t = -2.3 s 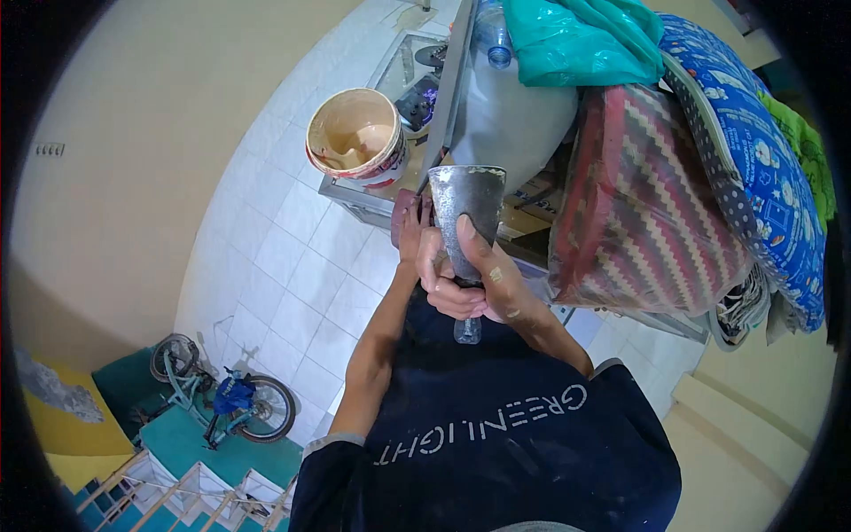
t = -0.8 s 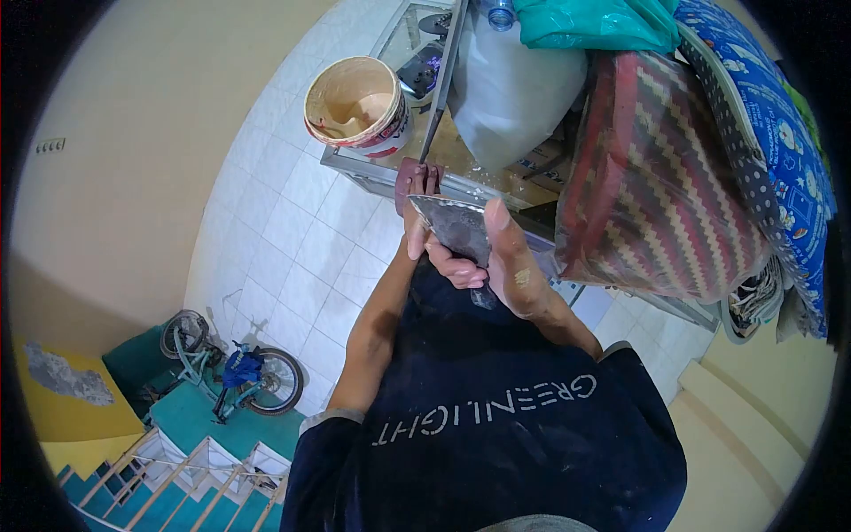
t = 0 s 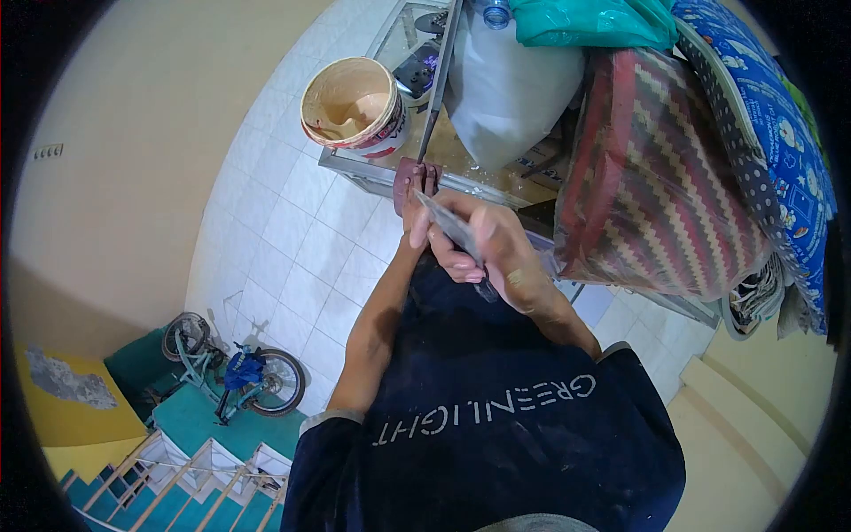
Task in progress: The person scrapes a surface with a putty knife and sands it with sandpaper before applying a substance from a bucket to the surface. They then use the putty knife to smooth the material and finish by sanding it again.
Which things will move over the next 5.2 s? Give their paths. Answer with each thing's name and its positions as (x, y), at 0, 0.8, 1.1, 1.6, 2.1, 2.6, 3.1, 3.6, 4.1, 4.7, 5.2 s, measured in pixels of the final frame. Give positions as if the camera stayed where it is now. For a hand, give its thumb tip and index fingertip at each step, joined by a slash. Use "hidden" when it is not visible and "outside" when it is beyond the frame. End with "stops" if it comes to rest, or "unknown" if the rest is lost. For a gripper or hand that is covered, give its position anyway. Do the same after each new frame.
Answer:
metal putty knife: (461, 239) (462, 219) (475, 219) (469, 203) (464, 203) (457, 201) (409, 228) (418, 214) (459, 207) (456, 204) (455, 191)
reddish-brown sandpaper sheet: hidden hidden (413, 185) (421, 189) (421, 194) (423, 197) (421, 185) (421, 199) stops
right hand: (488, 201)/(422, 242) (438, 215)/(442, 202) (477, 195)/(469, 193) (463, 207)/(463, 212) (453, 196)/(460, 215) (449, 203)/(454, 217) (400, 235)/(410, 237) (426, 215)/(414, 235) (449, 203)/(457, 222) (448, 201)/(456, 219) (453, 199)/(450, 174)

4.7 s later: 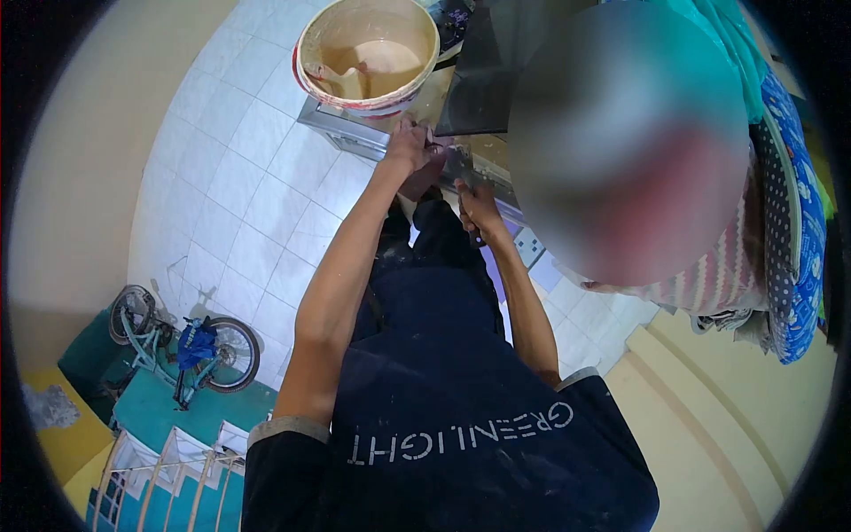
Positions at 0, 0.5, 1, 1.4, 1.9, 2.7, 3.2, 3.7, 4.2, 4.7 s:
metal putty knife: (465, 184) (467, 170) (453, 171) (454, 174) (464, 164) (459, 172) (460, 169) stops
left hand: (440, 153)/(424, 129) (438, 155)/(426, 136) (437, 152)/(427, 136) (436, 154)/(427, 134) (437, 155)/(426, 139) (435, 155)/(425, 138) (431, 181)/(427, 150) stops
right hand: (457, 179)/(464, 201) (463, 178)/(464, 150) (459, 174)/(460, 150) (458, 180)/(458, 156) (459, 184)/(452, 151) (454, 189)/(450, 154) stops

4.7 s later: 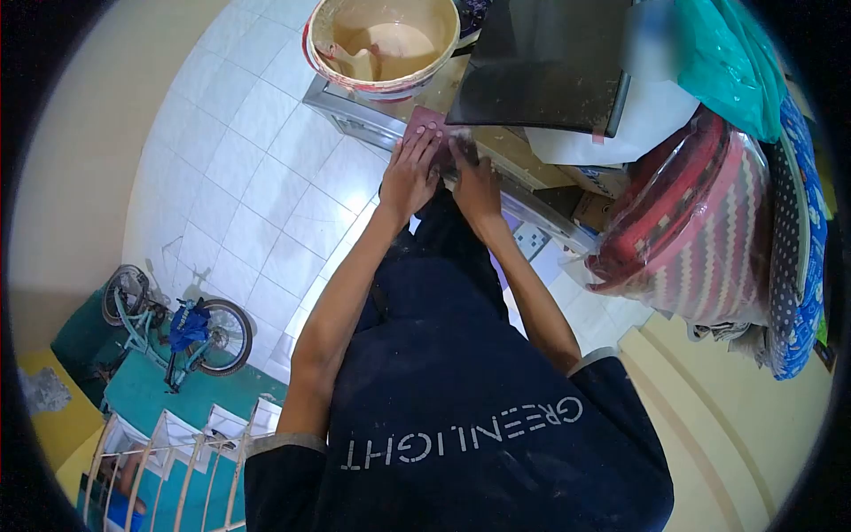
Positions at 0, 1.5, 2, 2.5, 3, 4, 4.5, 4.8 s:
reddish-brown sandpaper sheet: (429, 141) (421, 130) (412, 137) (419, 137) (433, 129) (429, 132) stops
left hand: (438, 169)/(439, 136) (433, 145)/(444, 115) (431, 148)/(442, 120) stops
right hand: (465, 183)/(456, 147) (465, 171)/(458, 137) (461, 175)/(455, 140) (465, 178)/(458, 141) (466, 176)/(463, 140) (456, 166)/(459, 135) (468, 174)/(466, 150) (458, 167)/(460, 141)

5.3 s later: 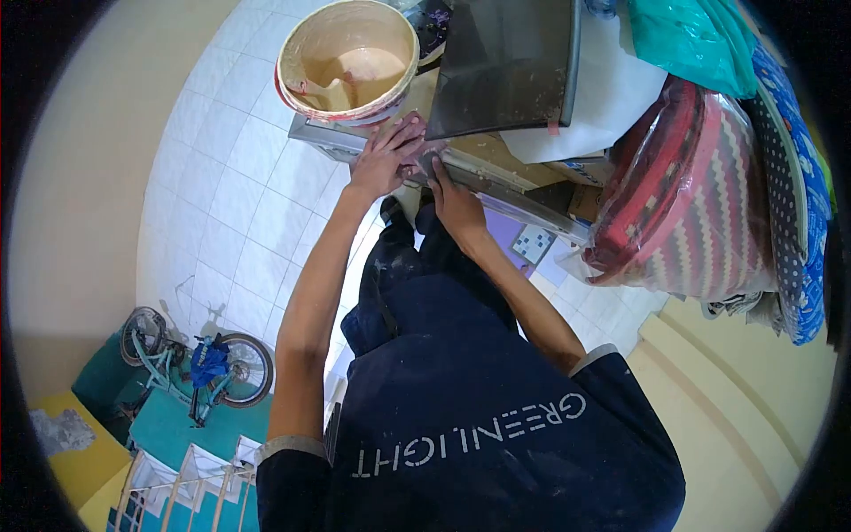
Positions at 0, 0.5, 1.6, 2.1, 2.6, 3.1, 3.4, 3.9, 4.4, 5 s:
metal putty knife: (433, 174) (436, 172) (436, 170) (441, 160) (436, 158) (439, 154) (440, 156) (442, 154) (436, 150) (438, 157)
right hand: (435, 183)/(438, 157) (435, 184)/(441, 156) (432, 178)/(439, 156) (432, 168)/(438, 146) (430, 172)/(433, 148) (432, 170)/(438, 146) (433, 169)/(438, 147) (435, 165)/(437, 146) (429, 162)/(432, 145) (432, 174)/(434, 159)

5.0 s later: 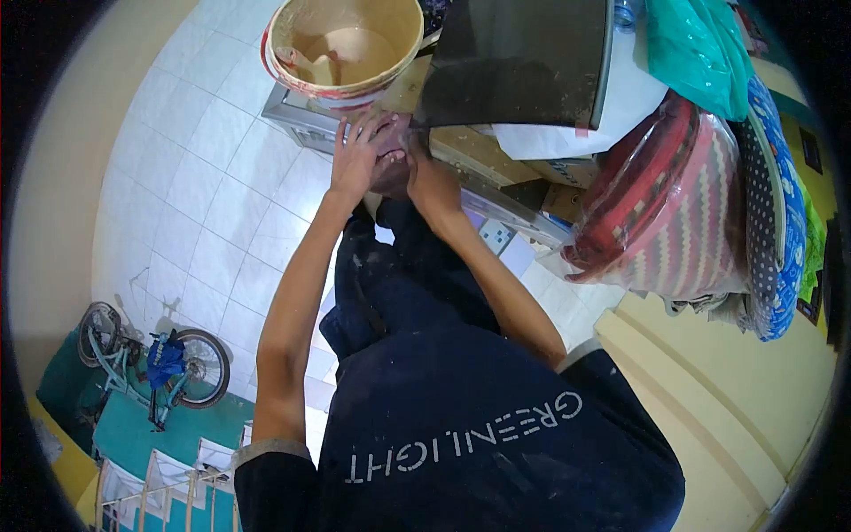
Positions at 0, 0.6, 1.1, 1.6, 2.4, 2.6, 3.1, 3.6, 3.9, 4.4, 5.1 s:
metal putty knife: (420, 146) (421, 158) (422, 158) (421, 146) (416, 151) (422, 138) (417, 132) (450, 186) (479, 238) (557, 332) (566, 413)
reddish-brown sandpaper sheet: (394, 154) (394, 157) (399, 153) (399, 159) (402, 153) (400, 155) (397, 153) (411, 156) (413, 158) (398, 217) (591, 395)
left hand: (398, 158)/(397, 122) (389, 154)/(395, 120) (389, 155)/(396, 120) (392, 156)/(399, 118) (392, 156)/(396, 115) (392, 156)/(397, 115) (393, 157)/(395, 116) (396, 157)/(389, 119) (400, 154)/(371, 139) (389, 212)/(386, 204) (581, 411)/(579, 400)
right hand: (412, 164)/(415, 148) (413, 164)/(417, 147) (415, 162)/(417, 158) (416, 154)/(419, 139) (409, 157)/(412, 146) (410, 150)/(414, 139) (410, 154)/(412, 140) (449, 189)/(454, 172) (475, 236)/(474, 221) (569, 316)/(549, 339) (578, 397)/(560, 425)

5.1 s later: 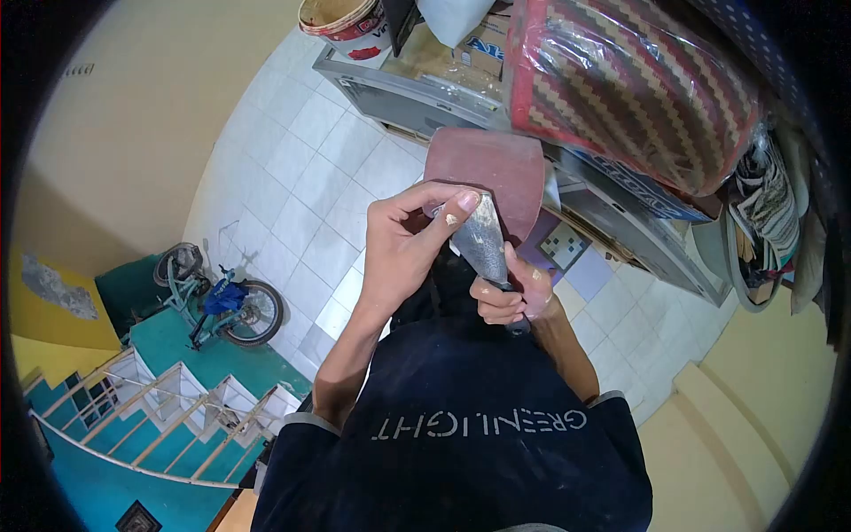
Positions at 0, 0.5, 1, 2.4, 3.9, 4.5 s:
metal putty knife: (488, 258) (494, 278) (434, 142) (415, 83) (423, 86) (426, 85)
reddish-brown sandpaper sheet: (487, 177) (498, 195) (416, 111) (411, 100) stops
left hand: (468, 201)/(477, 197) (483, 223)/(484, 223) (401, 89)/(402, 100) (403, 83)/(404, 61) (405, 88)/(406, 64) (367, 196)/(363, 178)
right hand: (513, 241)/(473, 275) (515, 263)/(479, 285) (449, 130)/(420, 146) (406, 86)/(418, 73) (417, 94)/(424, 86) (419, 94)/(423, 95)

